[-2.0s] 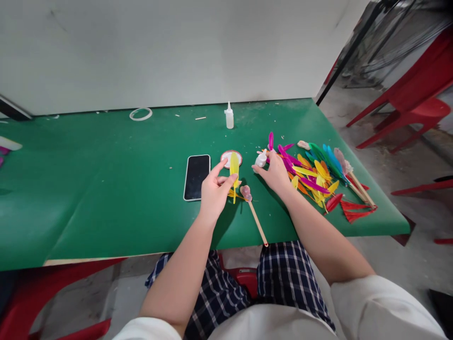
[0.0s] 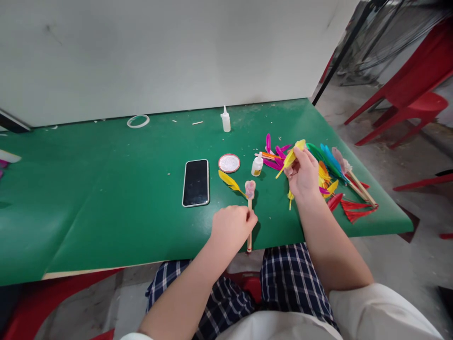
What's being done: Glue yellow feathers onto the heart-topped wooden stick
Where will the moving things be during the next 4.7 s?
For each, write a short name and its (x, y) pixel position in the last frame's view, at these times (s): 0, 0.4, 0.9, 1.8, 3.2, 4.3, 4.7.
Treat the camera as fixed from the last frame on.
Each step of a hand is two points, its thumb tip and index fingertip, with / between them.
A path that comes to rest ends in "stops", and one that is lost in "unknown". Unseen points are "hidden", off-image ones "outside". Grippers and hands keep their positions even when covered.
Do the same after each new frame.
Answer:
heart-topped wooden stick with red tassel: (250, 212) (246, 197) (247, 192) (233, 197) stops
light yellow feather: (292, 156) (278, 175) (258, 190) (269, 165) (263, 167) stops
left hand: (250, 211)/(246, 223) (249, 198)/(251, 203) (252, 193)/(250, 194) (241, 191)/(237, 178) (244, 187)/(242, 175) (241, 185)/(243, 184) (240, 185)/(242, 185)
right hand: (297, 146)/(294, 156) (275, 164)/(268, 168) (258, 182)/(252, 184) (272, 159)/(272, 163) (264, 162)/(264, 164) (242, 181)/(244, 183) (241, 180)/(242, 182)

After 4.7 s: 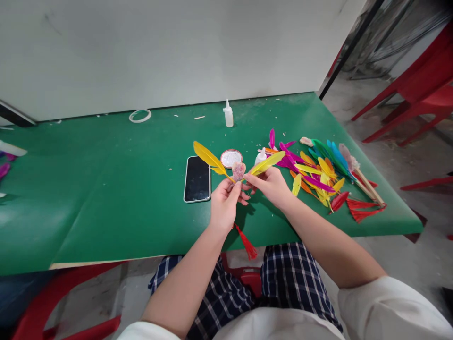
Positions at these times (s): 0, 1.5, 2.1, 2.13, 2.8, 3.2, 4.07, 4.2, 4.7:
right hand: (243, 176)/(244, 178) (245, 174)/(247, 177) (250, 170)/(251, 174) (250, 170)/(251, 174) (246, 173)/(248, 175) (245, 174)/(247, 176) (246, 174)/(247, 177) stops

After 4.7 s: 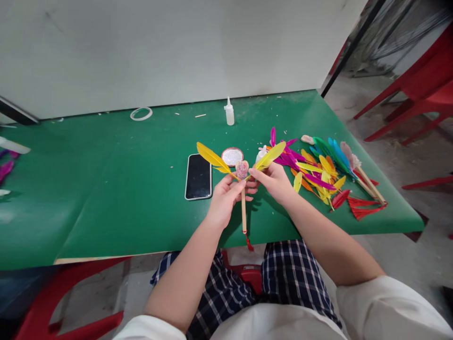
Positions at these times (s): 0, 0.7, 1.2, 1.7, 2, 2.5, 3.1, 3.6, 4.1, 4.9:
left hand: (247, 180)/(246, 174) (247, 180)/(244, 174) (244, 178)/(240, 174) (244, 178)/(239, 172) (245, 177)/(239, 172) (243, 178)/(238, 174) (244, 179)/(239, 173) (248, 181)/(241, 169) (251, 184)/(238, 166) (238, 179)/(238, 177)
right hand: (249, 170)/(251, 172) (247, 172)/(248, 175) (243, 177)/(244, 179) (242, 176)/(245, 174) (241, 175)/(247, 176) (241, 176)/(247, 177) (243, 177)/(246, 177) (245, 175)/(246, 173) (245, 174)/(247, 173) (251, 168)/(252, 166)

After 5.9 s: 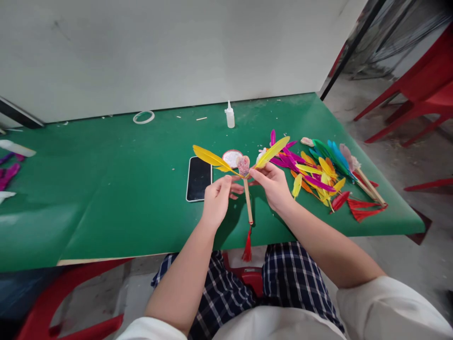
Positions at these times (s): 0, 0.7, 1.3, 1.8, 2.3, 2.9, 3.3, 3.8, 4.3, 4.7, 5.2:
heart-topped wooden stick with red tassel: (247, 190) (238, 191) (235, 191) (235, 191) (236, 192) (234, 192) (235, 192) (237, 193) stops
light yellow feather: (270, 154) (266, 160) (267, 162) (267, 162) (267, 162) (265, 162) (262, 161) stops
left hand: (233, 176)/(240, 180) (244, 181)/(243, 180) stops
right hand: (251, 171)/(251, 169) (244, 179)/(245, 175) (243, 179)/(244, 178) (243, 179)/(244, 179) (243, 180)/(245, 179) (242, 179)/(244, 179) (241, 177)/(242, 177) (242, 175)/(241, 173) (243, 175)/(242, 174) (242, 177)/(242, 176) (241, 179)/(243, 178)

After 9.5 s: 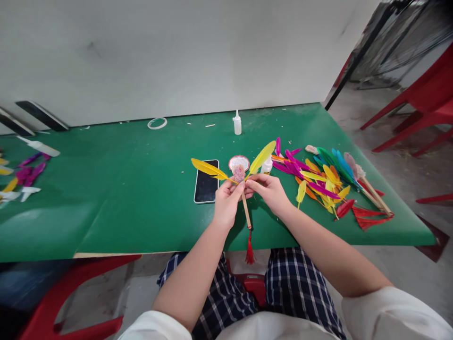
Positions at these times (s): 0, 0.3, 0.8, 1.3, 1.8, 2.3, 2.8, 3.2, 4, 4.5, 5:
heart-topped wooden stick with red tassel: (243, 196) (242, 196) (248, 195) (247, 192) (246, 194) (248, 191) (242, 187) (245, 190) stops
light yellow feather: (261, 158) (266, 164) (273, 161) (271, 161) (273, 164) (279, 163) (206, 165) (216, 159) (228, 157) (273, 169) (273, 162)
left hand: (246, 182)/(244, 177) (247, 182)/(246, 175) (254, 187)/(252, 175) (257, 189)/(248, 175) (260, 194)/(251, 177) (257, 191)/(250, 180) (246, 184)/(247, 176) (249, 187)/(252, 184) (250, 185)/(248, 182) (251, 190)/(247, 189) (250, 184)/(248, 182)
right hand: (247, 182)/(245, 182) (247, 182)/(244, 180) (249, 180)/(248, 180) (247, 182)/(247, 184) (245, 185)/(244, 185) (247, 183)/(247, 182) (250, 179)/(249, 178) (250, 180)/(249, 177) (249, 181)/(248, 178) (243, 186)/(245, 183) (253, 176)/(251, 173)

